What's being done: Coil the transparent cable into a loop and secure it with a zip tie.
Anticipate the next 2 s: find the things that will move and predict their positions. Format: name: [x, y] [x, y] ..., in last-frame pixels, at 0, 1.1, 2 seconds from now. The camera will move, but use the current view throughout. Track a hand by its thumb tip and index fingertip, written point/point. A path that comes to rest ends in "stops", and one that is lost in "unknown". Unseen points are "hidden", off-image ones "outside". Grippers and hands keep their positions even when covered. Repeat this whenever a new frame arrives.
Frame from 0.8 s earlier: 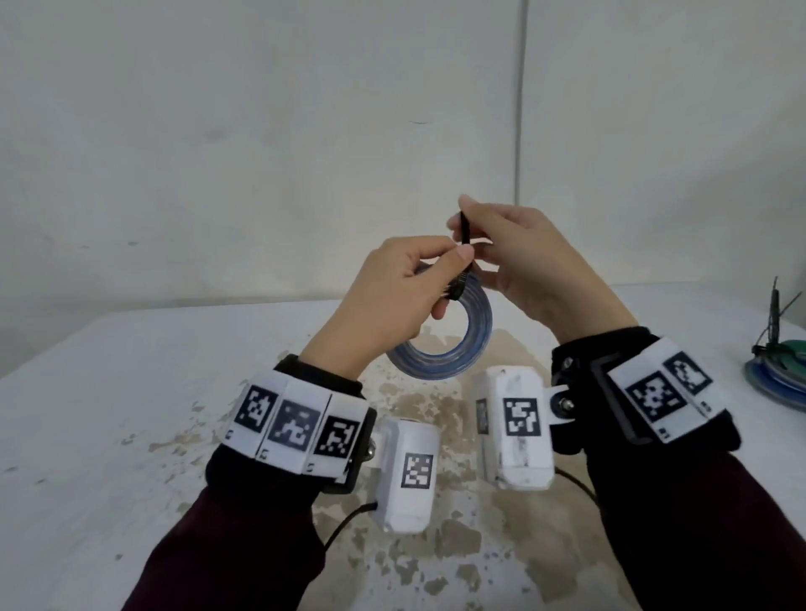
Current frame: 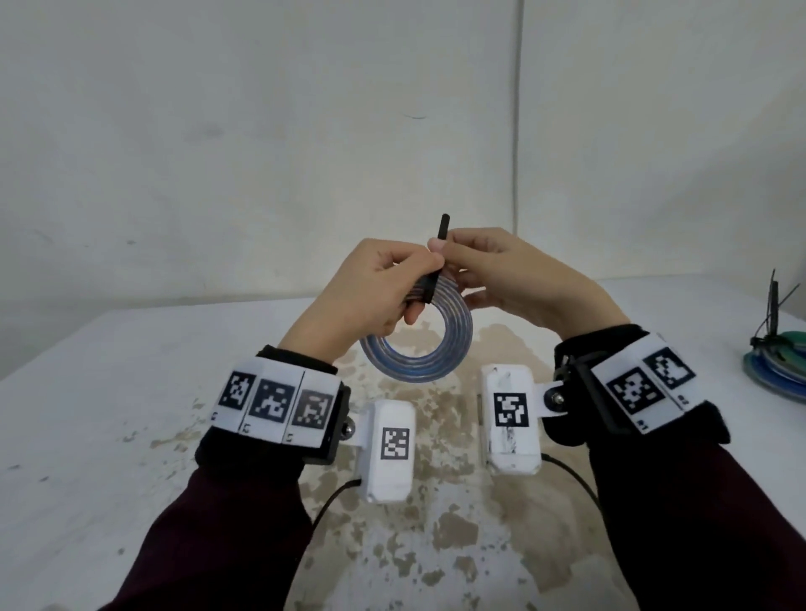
coiled transparent cable with black zip tie: [417, 326] [419, 323] outside
left hand: [437, 253]/[445, 290] [443, 256]/[434, 293] [685, 336]/[725, 358]
right hand: [427, 244]/[434, 270] [431, 231]/[442, 255] outside

